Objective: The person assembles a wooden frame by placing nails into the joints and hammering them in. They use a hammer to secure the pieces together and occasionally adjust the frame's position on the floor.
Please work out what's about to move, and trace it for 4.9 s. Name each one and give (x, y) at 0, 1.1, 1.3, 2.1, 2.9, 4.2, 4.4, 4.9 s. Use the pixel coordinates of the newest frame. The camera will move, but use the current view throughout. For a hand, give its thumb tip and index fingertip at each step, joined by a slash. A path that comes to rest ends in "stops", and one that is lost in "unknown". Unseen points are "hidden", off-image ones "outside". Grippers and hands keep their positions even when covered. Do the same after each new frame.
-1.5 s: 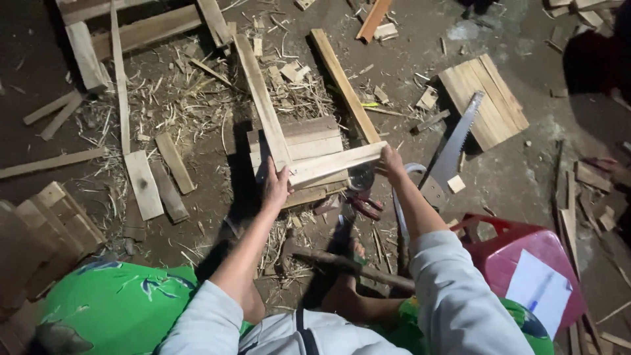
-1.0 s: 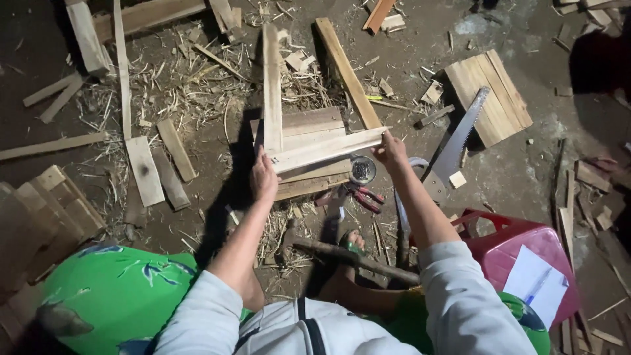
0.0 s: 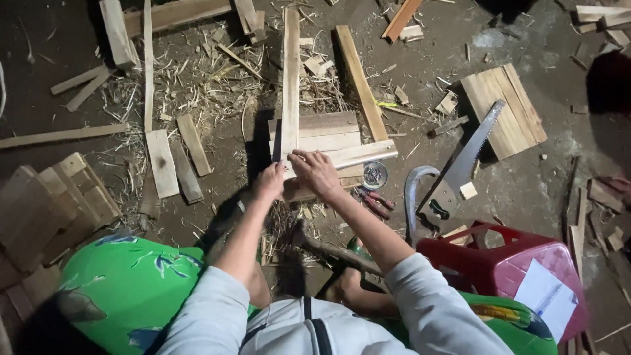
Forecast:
left hand: (281, 162)/(281, 169) (316, 136)/(290, 115) (319, 131)/(293, 107) (303, 138)/(282, 105) (300, 135)/(282, 108) (286, 169)/(280, 151) (299, 172)/(283, 145) (296, 169)/(286, 153)

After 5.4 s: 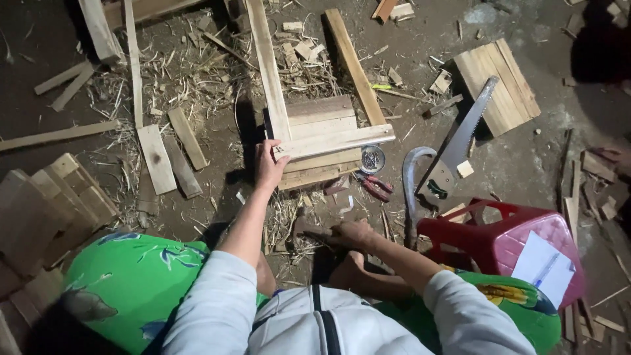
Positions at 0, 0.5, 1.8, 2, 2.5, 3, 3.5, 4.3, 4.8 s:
claw hammer with wooden handle: (340, 241) (345, 207) (314, 155) (314, 156) (315, 162) (313, 169) (311, 173) (311, 170) (307, 162)
right hand: (323, 242)/(338, 240) (341, 213)/(338, 195) (284, 158)/(295, 151) (289, 155)/(299, 149) (307, 168)/(315, 158) (304, 174)/(313, 164) (300, 175)/(311, 166) (300, 175)/(311, 167) (302, 167)/(308, 160)

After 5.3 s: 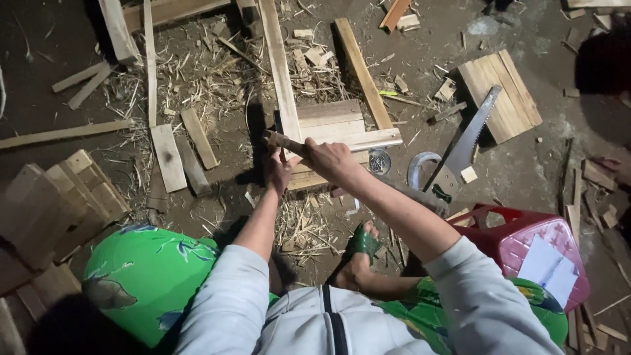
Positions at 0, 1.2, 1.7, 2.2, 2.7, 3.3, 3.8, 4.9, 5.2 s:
claw hammer with wooden handle: (318, 157) (324, 161) (326, 165) (324, 164) (324, 166) (327, 165) (327, 168) (334, 165) (329, 166)
right hand: (306, 160)/(313, 153) (311, 167)/(322, 157) (313, 171)/(325, 162) stops

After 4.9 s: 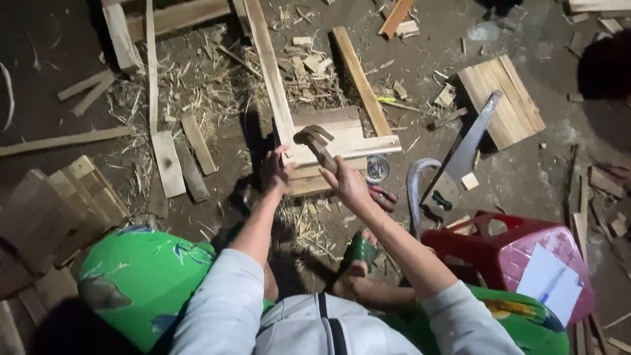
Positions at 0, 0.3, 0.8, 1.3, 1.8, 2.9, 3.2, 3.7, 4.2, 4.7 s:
claw hammer with wooden handle: (332, 168) (327, 169) (324, 171) (352, 229) (350, 245) (350, 245) (350, 245) (355, 242) (340, 182) (330, 176)
left hand: (297, 161)/(287, 145) (296, 160)/(288, 145) (297, 161)/(287, 145) (298, 162)/(288, 146) (297, 161)/(289, 144) (299, 162)/(287, 144) (302, 162)/(291, 144) (292, 155)/(289, 141) (287, 152)/(278, 151) (284, 154)/(288, 156)
right hand: (316, 170)/(328, 163) (315, 173)/(325, 164) (311, 173)/(323, 163) (341, 232)/(345, 224) (320, 160)/(320, 159) (278, 103)/(293, 96) (323, 204)/(321, 195) (346, 250)/(348, 232) (322, 181)/(331, 181) (317, 181)/(325, 174)

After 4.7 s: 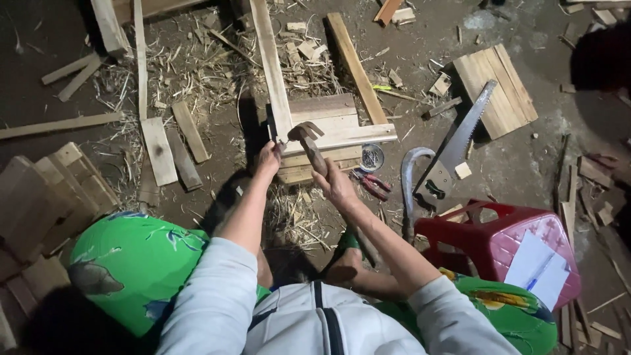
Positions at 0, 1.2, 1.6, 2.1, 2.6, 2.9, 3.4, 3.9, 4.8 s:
claw hammer with wooden handle: (323, 172) (318, 174) (319, 168) (324, 162) (335, 152) (326, 168) (322, 174) (334, 148) (314, 160)
right hand: (310, 176)/(318, 170) (308, 175)/(318, 165) (305, 170)/(321, 154) (310, 169)/(323, 157) (317, 162)/(329, 150) (311, 170)/(324, 162) (311, 179)/(322, 174) (316, 156)/(331, 146) (304, 169)/(315, 159)

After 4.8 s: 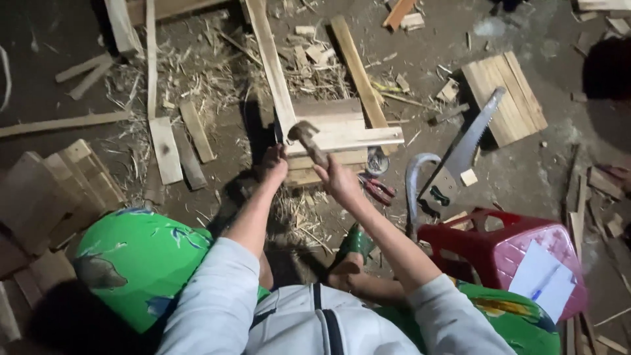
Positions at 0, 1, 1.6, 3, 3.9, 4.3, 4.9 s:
L-shaped wooden frame: (287, 119) (292, 129) (289, 126) (285, 120) (292, 135) (293, 137) (295, 142)
claw hammer with wooden handle: (324, 165) (336, 178) (348, 178) (364, 152) (349, 181) (342, 184) (331, 185)
left hand: (287, 157)/(287, 160) (289, 148)/(284, 152) (284, 128)/(278, 128) (295, 123)/(272, 103) (273, 82)/(273, 83) (277, 81)/(273, 83) (283, 86)/(269, 89)
right hand: (314, 173)/(325, 163) (322, 177)/(331, 177) (330, 180)/(342, 177) (349, 149)/(356, 146) (335, 185)/(343, 180) (328, 188)/(339, 182) (321, 189)/(331, 177)

